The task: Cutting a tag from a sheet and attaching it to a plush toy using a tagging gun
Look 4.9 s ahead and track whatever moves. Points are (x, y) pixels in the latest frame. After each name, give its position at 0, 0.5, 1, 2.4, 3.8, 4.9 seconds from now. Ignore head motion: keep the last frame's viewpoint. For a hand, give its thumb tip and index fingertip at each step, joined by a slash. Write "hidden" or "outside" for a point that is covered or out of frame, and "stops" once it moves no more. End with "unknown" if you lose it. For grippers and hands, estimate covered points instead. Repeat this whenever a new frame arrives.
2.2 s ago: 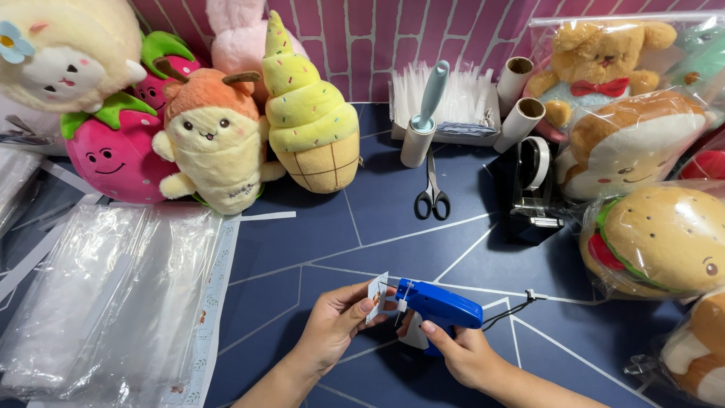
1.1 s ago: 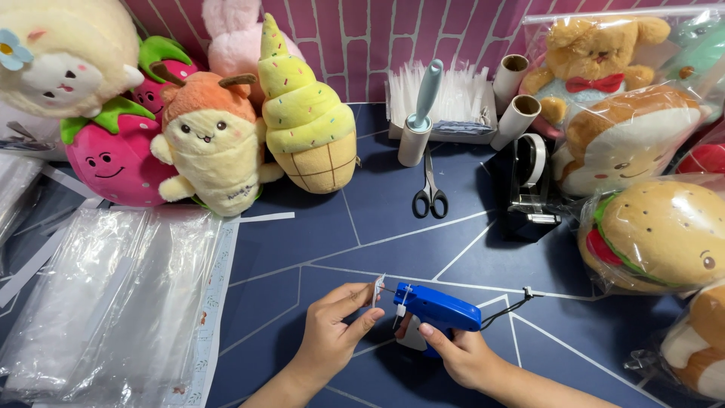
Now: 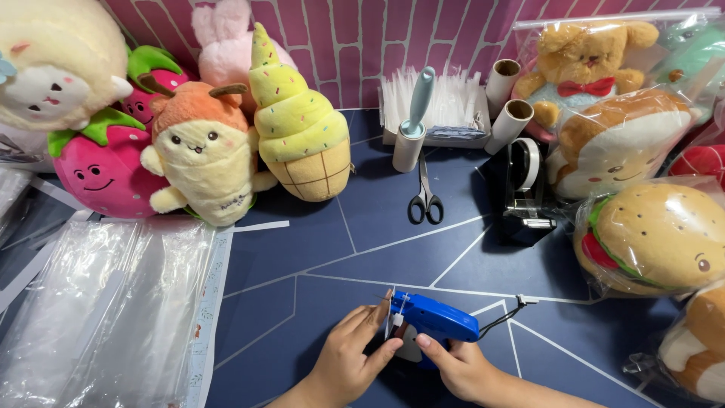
blue tagging gun: (434, 322) (469, 283) (468, 284) (467, 295) (462, 290) (444, 290)
small paper tag: (390, 311) (425, 265) (423, 265) (431, 261) (422, 266) (399, 279)
yellow ice cream cone plush: (299, 127) (299, 127) (301, 129) (376, 237) (355, 234) (352, 234)
left hand: (398, 340)/(388, 291) (321, 230)/(285, 197) (335, 181)/(264, 160) (375, 307)/(320, 239) (355, 283)/(318, 246) (361, 281)/(332, 241)
right hand: (421, 335)/(410, 318) (453, 290)/(437, 277) (452, 291)/(435, 277) (451, 306)/(457, 291) (447, 295)/(428, 287) (425, 299)/(406, 299)

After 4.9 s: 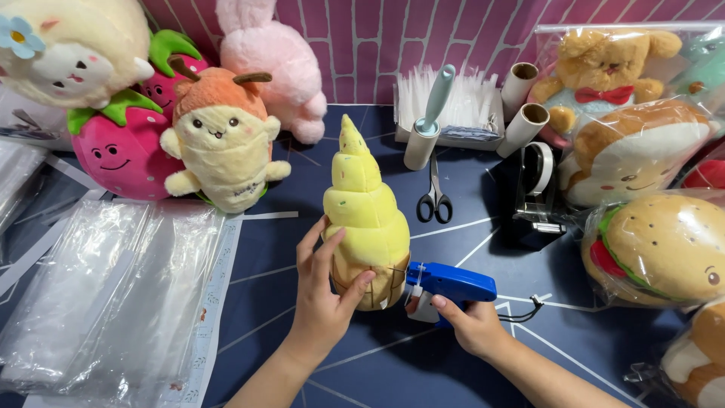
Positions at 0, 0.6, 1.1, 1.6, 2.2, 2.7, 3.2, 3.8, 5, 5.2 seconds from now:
left hand: (370, 274)/(344, 233) (362, 274)/(371, 258) (363, 274)/(372, 258) (363, 275)/(372, 258) (365, 279)/(370, 273) (361, 276)/(368, 271) (362, 275)/(369, 271) (370, 278)/(374, 273) stops
right hand: (432, 296)/(412, 296) (431, 298)/(414, 283) (431, 296)/(411, 300) (432, 296)/(411, 305) (429, 306)/(410, 301) (435, 301)/(429, 296) (435, 301)/(426, 298) (430, 299)/(416, 286) (426, 298)/(418, 298) (423, 298)/(422, 300)

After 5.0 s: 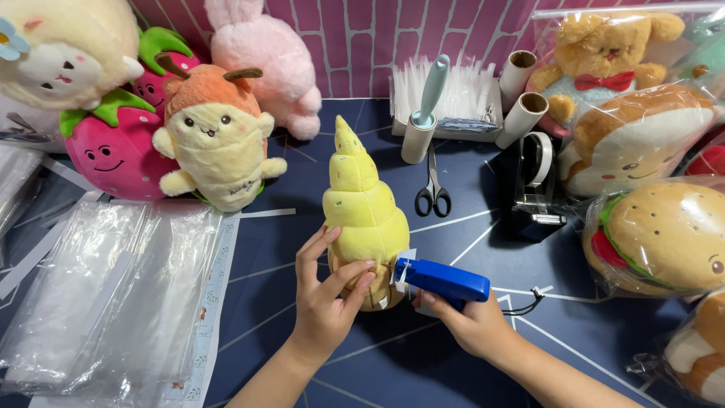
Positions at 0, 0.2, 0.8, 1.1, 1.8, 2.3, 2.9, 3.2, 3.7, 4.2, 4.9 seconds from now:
small paper tag: (407, 260) (409, 259) (395, 268) (397, 271) (397, 277) (398, 278) (398, 270) (397, 272) (397, 275) (396, 278) (399, 272)
left hand: (369, 272)/(370, 265) (373, 272)/(372, 267) (369, 276)/(366, 264) (370, 272)/(370, 268) (376, 279)/(375, 275) (378, 279)/(376, 274) (373, 275)/(371, 267) (376, 276)/(374, 269) (370, 277)/(378, 269) (381, 281)/(380, 276) (379, 280)/(376, 273)

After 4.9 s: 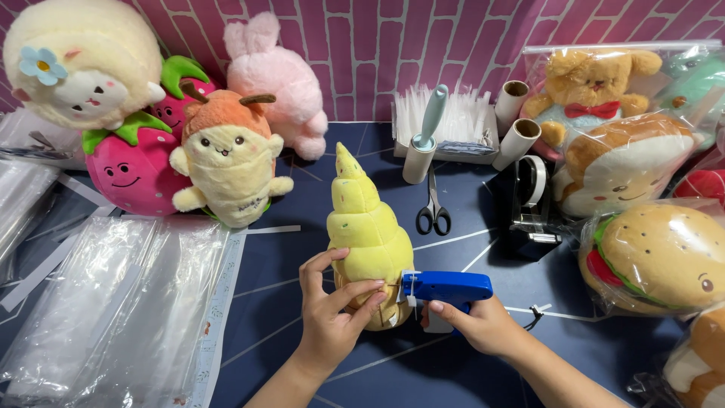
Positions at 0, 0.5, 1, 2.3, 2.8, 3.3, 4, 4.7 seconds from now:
blue tagging gun: (446, 290) (443, 300) (442, 310) (445, 309) (441, 309) (443, 313) (452, 308) (448, 308)
small paper tag: (401, 287) (399, 308) (403, 328) (405, 324) (400, 324) (403, 330) (409, 315) (406, 305)
yellow ice cream cone plush: (369, 244) (376, 249) (387, 265) (386, 264) (387, 263) (392, 265) (385, 263) (355, 266)
left hand: (382, 293)/(379, 287) (391, 305)/(387, 300) (397, 320)/(392, 310) (392, 310)/(397, 302) (390, 307)/(385, 302) (397, 319)/(396, 313) (369, 309)/(324, 250) (325, 286)/(328, 236)
right hand: (431, 301)/(423, 314) (430, 312)/(416, 328) (432, 324)/(418, 343) (433, 320)/(417, 336) (429, 320)/(412, 339) (432, 327)/(424, 350) (430, 322)/(442, 356) (436, 316)/(423, 307)

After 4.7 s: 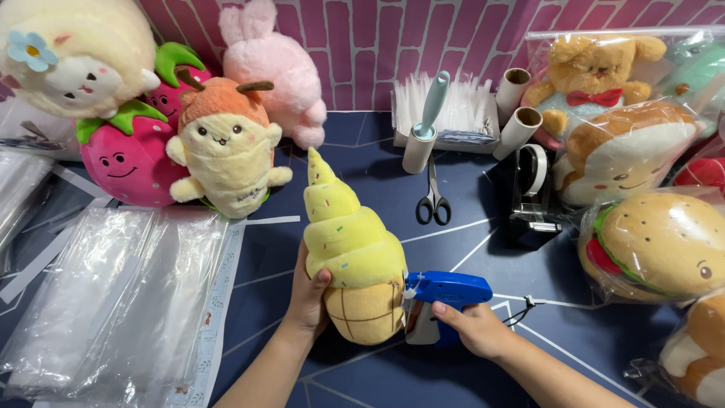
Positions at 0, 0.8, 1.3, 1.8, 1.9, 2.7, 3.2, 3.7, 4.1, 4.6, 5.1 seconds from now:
blue tagging gun: (447, 295) (502, 304) (501, 289) (470, 212) (470, 206) stops
small paper tag: (406, 292) (423, 276) (413, 269) (412, 272) (413, 270) (416, 272) (403, 277) (406, 267) hidden hidden hidden
yellow ice cream cone plush: (355, 254) (357, 248) (356, 248) (355, 251) (353, 250) (351, 254) (339, 245) (355, 237) (358, 238) (343, 182) (321, 120)
left hand: (325, 273)/(328, 225) (345, 263)/(322, 223) (339, 271)/(312, 225) (338, 272)/(314, 227) (337, 273)/(314, 227) (347, 291)/(300, 227) (346, 285)/(285, 229) (365, 284)/(307, 222) (337, 290)/(314, 225) (330, 241)/(294, 182) (313, 178)/(299, 163)
right hand: (435, 303)/(422, 295) (492, 306)/(468, 321) (500, 312)/(488, 299) (479, 229)/(516, 200) (478, 221)/(517, 192) (427, 278)/(417, 239) (408, 265)/(405, 247) (407, 267)/(404, 241) (406, 271)/(409, 242) (383, 218)/(395, 185) (348, 175)/(362, 149)

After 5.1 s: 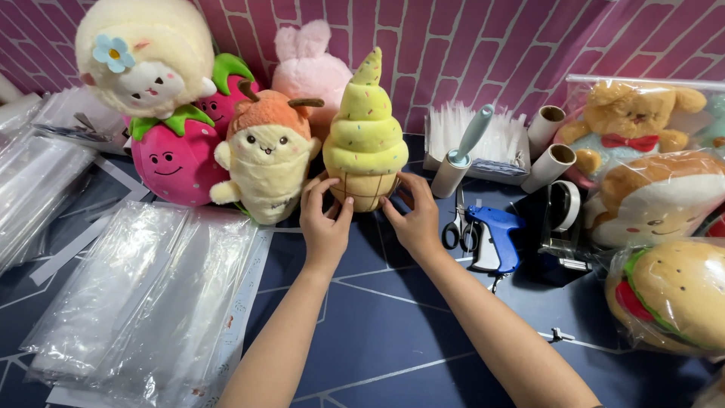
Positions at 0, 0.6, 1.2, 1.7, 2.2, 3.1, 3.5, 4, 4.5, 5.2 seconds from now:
clear plastic bag: (111, 281) (111, 281) (111, 281) (111, 281) (111, 281) (111, 281) (111, 281) (112, 279) (91, 269) (26, 268)
left hand: (350, 196)/(337, 181) (341, 197)/(327, 198) (387, 301)/(391, 291) (361, 283)/(362, 284) (326, 278)/(297, 245) (245, 306)/(212, 278) (114, 293)/(101, 275) (81, 311)/(71, 305) (49, 311)/(50, 296) (6, 346)/(6, 347)
right hand: (382, 197)/(398, 172) (383, 195)/(393, 172) (394, 309)/(394, 307) (408, 299)/(407, 303) (406, 302)/(405, 306) (406, 303)/(406, 307) (407, 302)/(405, 305) (405, 302)/(404, 306) (407, 301)/(406, 305) (417, 296)/(414, 299)

